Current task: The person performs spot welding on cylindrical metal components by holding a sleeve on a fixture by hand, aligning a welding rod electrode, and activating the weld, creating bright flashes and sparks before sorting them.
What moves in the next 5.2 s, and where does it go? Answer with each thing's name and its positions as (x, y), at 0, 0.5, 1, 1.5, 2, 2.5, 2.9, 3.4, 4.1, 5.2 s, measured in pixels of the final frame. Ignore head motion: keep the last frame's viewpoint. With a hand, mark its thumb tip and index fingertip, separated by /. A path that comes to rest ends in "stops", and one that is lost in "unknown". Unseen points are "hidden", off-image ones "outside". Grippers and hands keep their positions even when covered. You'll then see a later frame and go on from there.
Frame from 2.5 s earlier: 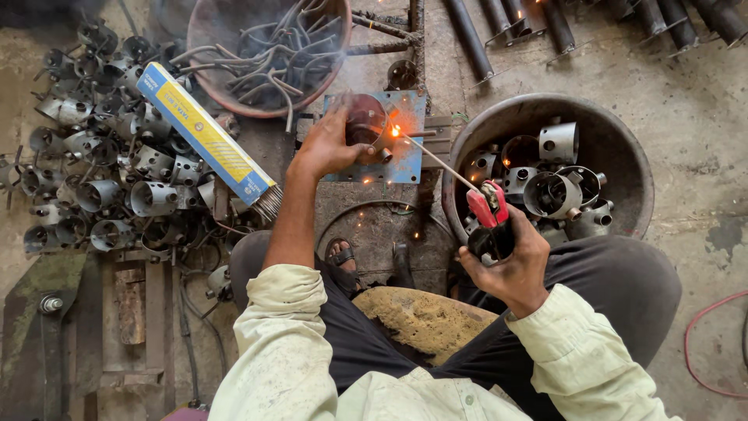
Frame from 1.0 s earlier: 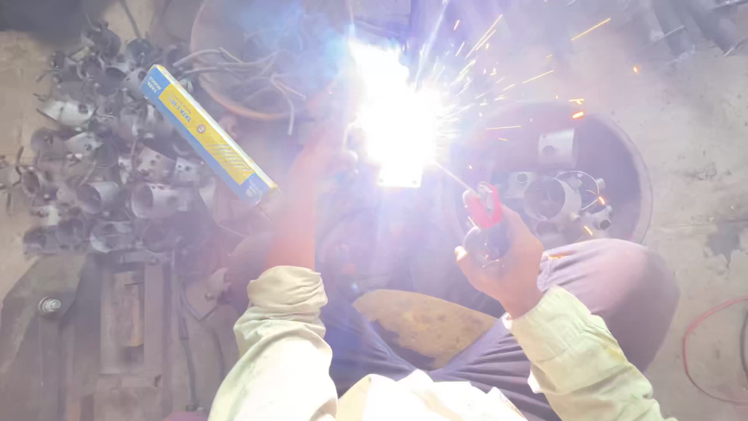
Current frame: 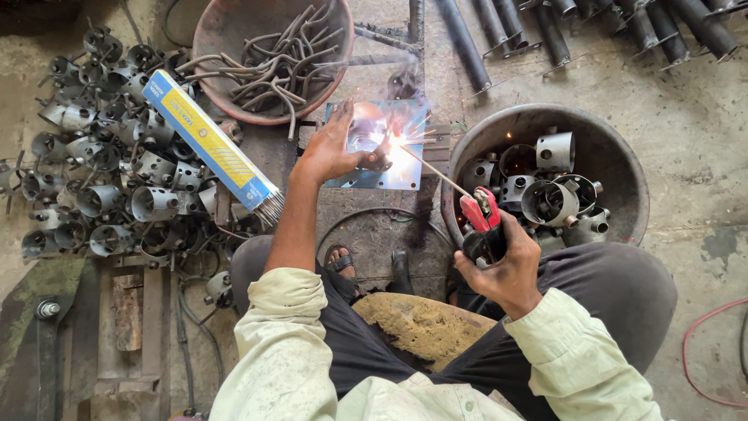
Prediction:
red and black electrode holder with welding rod: (484, 222) (483, 221) (491, 219) (485, 218) (495, 216) (510, 213) (491, 220) (483, 224) (524, 215) (578, 200)
cylindrical metal sleeve with pin: (368, 131) (368, 131) (366, 130) (366, 130) (365, 129) (363, 132) (359, 130) (356, 131) (357, 132) (342, 126)
left hand: (372, 162)/(347, 99) (372, 161)/(347, 98) (373, 163)/(345, 100) (370, 161)/(347, 104) (369, 159)/(343, 99) (371, 165)/(332, 96) (367, 164)/(330, 100) (343, 152)/(303, 86) (368, 162)/(326, 93) (355, 158)/(306, 100)
right hand: (460, 252)/(486, 208) (459, 252)/(486, 208) (464, 246)/(493, 204) (459, 249)/(486, 206) (466, 243)/(497, 202) (476, 239)/(508, 197) (464, 251)/(495, 206) (459, 255)/(484, 211) (484, 242)/(522, 202) (537, 226)/(561, 193)

